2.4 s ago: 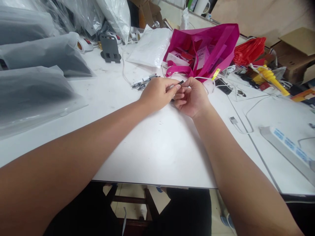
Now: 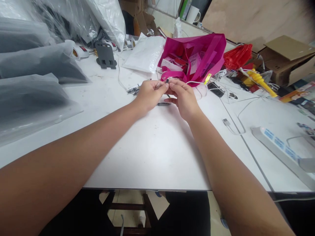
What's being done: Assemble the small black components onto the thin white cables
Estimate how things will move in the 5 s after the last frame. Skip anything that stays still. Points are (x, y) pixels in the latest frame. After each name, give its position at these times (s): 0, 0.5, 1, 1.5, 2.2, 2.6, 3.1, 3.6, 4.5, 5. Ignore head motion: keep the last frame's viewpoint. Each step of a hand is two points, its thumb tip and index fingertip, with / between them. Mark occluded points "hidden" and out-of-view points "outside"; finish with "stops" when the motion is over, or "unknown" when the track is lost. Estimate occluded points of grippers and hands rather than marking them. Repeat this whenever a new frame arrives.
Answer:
clear pen barrel with black clicker: (161, 84) (163, 86) (166, 86) (164, 85) (168, 92) (165, 92) (160, 97) (155, 96) hidden hidden
left hand: (170, 85)/(168, 91) (175, 86)/(165, 95) (172, 90)/(166, 94) (173, 88)/(166, 95) (175, 73)/(173, 95) (169, 70)/(168, 92) (164, 66)/(166, 91) (161, 67)/(157, 85) (156, 69)/(150, 84) (156, 70)/(149, 84)
right hand: (167, 80)/(167, 85) (168, 78)/(168, 85) (172, 75)/(171, 84) (170, 76)/(171, 81) (174, 73)/(171, 73) (168, 75)/(169, 80) (173, 73)/(168, 83) (165, 91)/(164, 96) (184, 89)/(179, 91) (176, 99)/(173, 98)

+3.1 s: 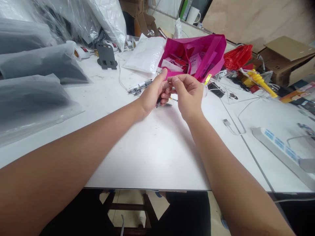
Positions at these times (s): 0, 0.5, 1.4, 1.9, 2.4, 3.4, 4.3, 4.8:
clear pen barrel with black clicker: (160, 98) (155, 96) hidden hidden hidden (175, 93) (170, 88) (168, 87)
thin pen ink refill: hidden hidden (177, 101) (173, 99) (174, 99) (189, 82) (177, 81) (172, 82)
left hand: (165, 66)/(167, 91) (161, 67)/(158, 85) (157, 70)/(150, 84) (156, 71)/(150, 84) (154, 74)/(151, 86) (180, 91)/(171, 104) (177, 86)/(173, 96) (175, 84)/(171, 95)
right hand: (173, 73)/(169, 83) (165, 91)/(164, 96) (184, 90)/(179, 92) (177, 99)/(174, 99) (177, 100)/(176, 102) (201, 66)/(194, 77) (183, 71)/(180, 76) (177, 69)/(176, 80)

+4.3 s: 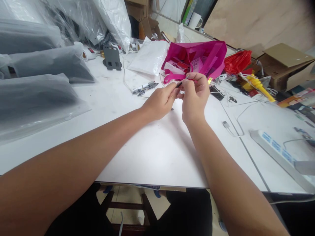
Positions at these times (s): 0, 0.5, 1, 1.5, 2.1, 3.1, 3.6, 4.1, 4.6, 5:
clear pen barrel with black clicker: (173, 90) (171, 89) (172, 85) (171, 80) (162, 74) (172, 91) (172, 92) (170, 90) (170, 92) (169, 95)
black pen grip tip: (172, 109) (172, 109) (172, 109) (172, 109) (167, 98) (193, 79) (189, 79) (178, 85) (179, 89) (177, 91)
left hand: (181, 88)/(176, 97) (179, 86)/(174, 96) (178, 85)/(174, 95) (176, 80)/(168, 93) (169, 73)/(160, 88) (176, 92)/(167, 101) (176, 92)/(166, 100) (175, 92)/(170, 99) (175, 94)/(174, 96) (176, 96)/(172, 98)
right hand: (186, 75)/(183, 79) (181, 72)/(179, 83) (178, 74)/(177, 82) (180, 80)/(179, 85) (167, 102)/(170, 103) (200, 70)/(192, 73) (191, 72)/(186, 74) (180, 75)/(177, 82) (175, 77)/(183, 92) (176, 75)/(181, 93)

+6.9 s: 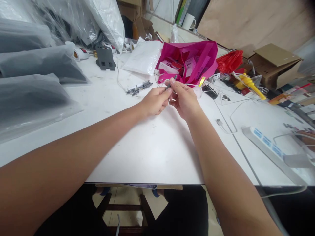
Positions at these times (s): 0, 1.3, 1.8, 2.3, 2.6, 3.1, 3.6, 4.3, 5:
clear pen barrel with black clicker: (166, 89) (166, 92) (153, 88) (141, 91) stops
black pen grip tip: (172, 81) (174, 81) (154, 83) hidden hidden hidden hidden hidden hidden
left hand: (174, 86)/(169, 98) (170, 93)/(165, 96) (155, 89)/(152, 89) (170, 94)/(169, 93) (167, 92)/(168, 90) stops
right hand: (170, 75)/(171, 91) (168, 76)/(171, 91) (168, 82)/(170, 88) (167, 88)/(169, 89) (165, 87)/(169, 90) (163, 87)/(169, 89) (165, 89)/(169, 88) (166, 88)/(169, 90) (168, 90)/(171, 91)

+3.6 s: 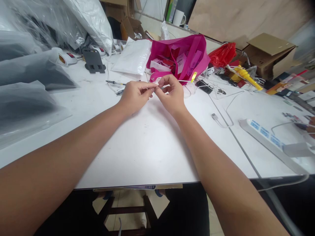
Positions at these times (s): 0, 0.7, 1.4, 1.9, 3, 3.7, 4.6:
clear pen barrel: hidden hidden hidden hidden (172, 93) (172, 93) (174, 83)
left hand: (156, 90)/(158, 89) (156, 90)/(159, 90) (157, 89)/(159, 89) (157, 88)/(158, 89) (155, 86)/(156, 87) (150, 82)/(145, 88) (152, 85)/(149, 91)
right hand: (155, 88)/(159, 87) (156, 87)/(159, 88) (158, 88)/(160, 90) (154, 87)/(157, 88) (184, 82)/(183, 80) (182, 85)/(181, 82) (177, 88)/(173, 86)

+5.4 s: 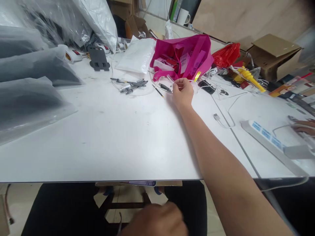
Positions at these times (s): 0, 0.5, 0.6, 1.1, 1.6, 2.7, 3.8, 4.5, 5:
clear pen barrel: (171, 80) (172, 80) (172, 80) (173, 81) (164, 76) (162, 78) stops
right hand: (175, 85)/(174, 84) (177, 85)/(175, 84) (177, 85)/(175, 84) (177, 85)/(176, 84) (164, 80)/(165, 84) (161, 80)/(165, 86) (160, 80)/(165, 86) (159, 81)/(166, 82) (159, 82)/(165, 82)

